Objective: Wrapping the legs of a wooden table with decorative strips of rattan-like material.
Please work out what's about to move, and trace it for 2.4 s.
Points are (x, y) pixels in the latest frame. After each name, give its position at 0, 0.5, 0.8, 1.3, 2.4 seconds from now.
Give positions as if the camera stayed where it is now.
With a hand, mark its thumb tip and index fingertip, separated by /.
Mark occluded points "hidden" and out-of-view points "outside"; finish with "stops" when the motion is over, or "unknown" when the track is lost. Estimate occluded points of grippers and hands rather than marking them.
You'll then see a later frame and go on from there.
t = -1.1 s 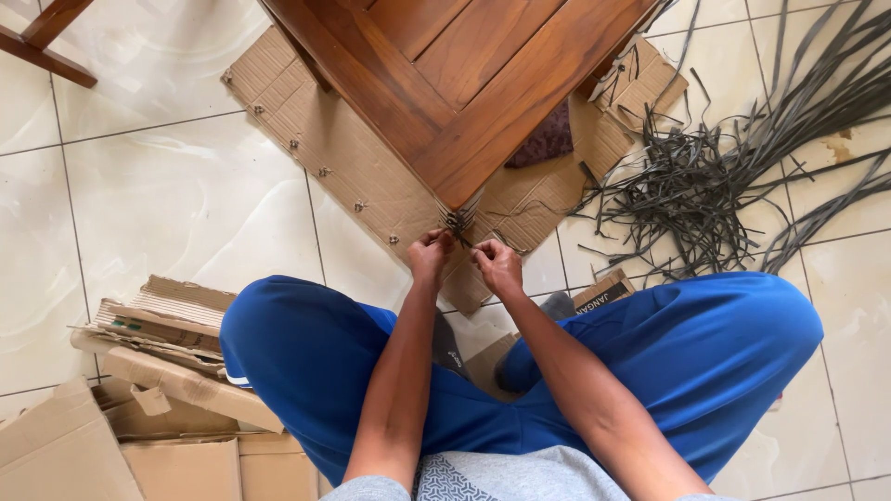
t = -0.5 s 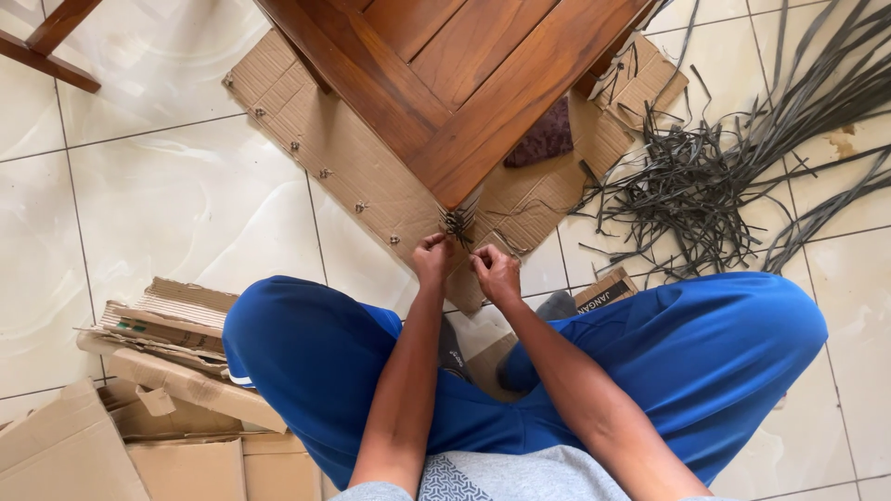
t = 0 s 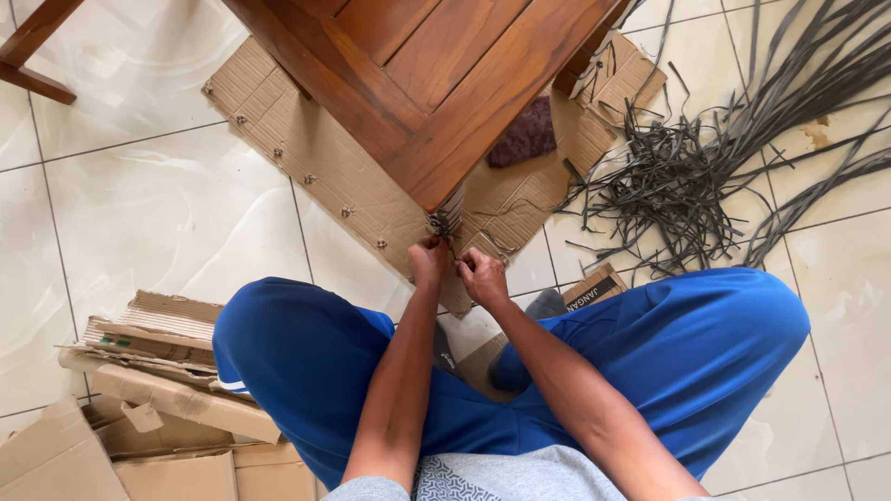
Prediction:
black rattan-like strip: (444, 237) (446, 239) (445, 239) (439, 240) (449, 256)
left hand: (444, 238)/(441, 241) (440, 239)/(438, 242) (440, 237)/(436, 239) (409, 235)/(409, 224) (561, 352)/(561, 333)
right hand: (458, 265)/(459, 265) (466, 273)/(467, 270) (474, 275)/(473, 269) (469, 268)/(467, 263) (525, 266)/(526, 258)

